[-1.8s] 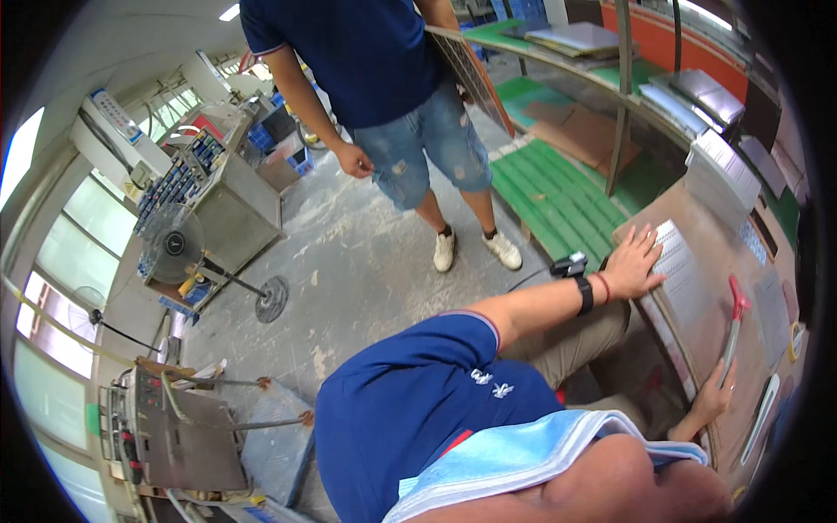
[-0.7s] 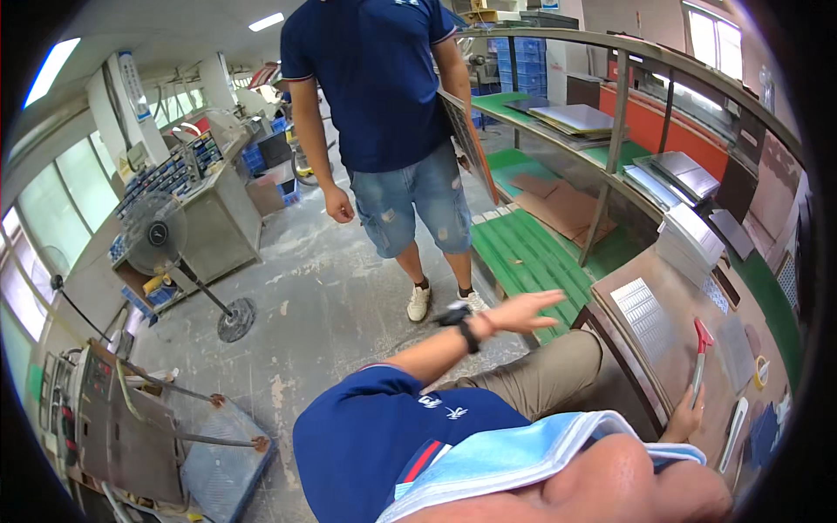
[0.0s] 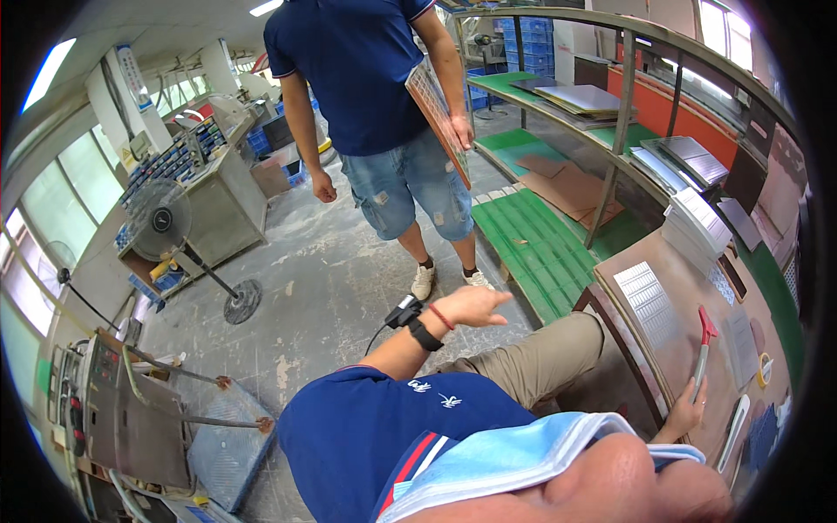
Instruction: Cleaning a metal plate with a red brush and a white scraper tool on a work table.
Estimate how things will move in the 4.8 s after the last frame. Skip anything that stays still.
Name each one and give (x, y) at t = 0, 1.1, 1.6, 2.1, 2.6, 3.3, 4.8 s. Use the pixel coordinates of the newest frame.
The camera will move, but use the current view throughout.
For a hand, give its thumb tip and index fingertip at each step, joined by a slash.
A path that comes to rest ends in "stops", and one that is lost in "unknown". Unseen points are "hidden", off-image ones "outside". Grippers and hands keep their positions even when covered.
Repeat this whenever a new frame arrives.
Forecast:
left hand: (502, 325)/(506, 296) (521, 347)/(531, 320) (520, 352)/(530, 325) (519, 350)/(528, 325) (523, 353)/(531, 327) (512, 352)/(522, 324) (510, 350)/(521, 326)

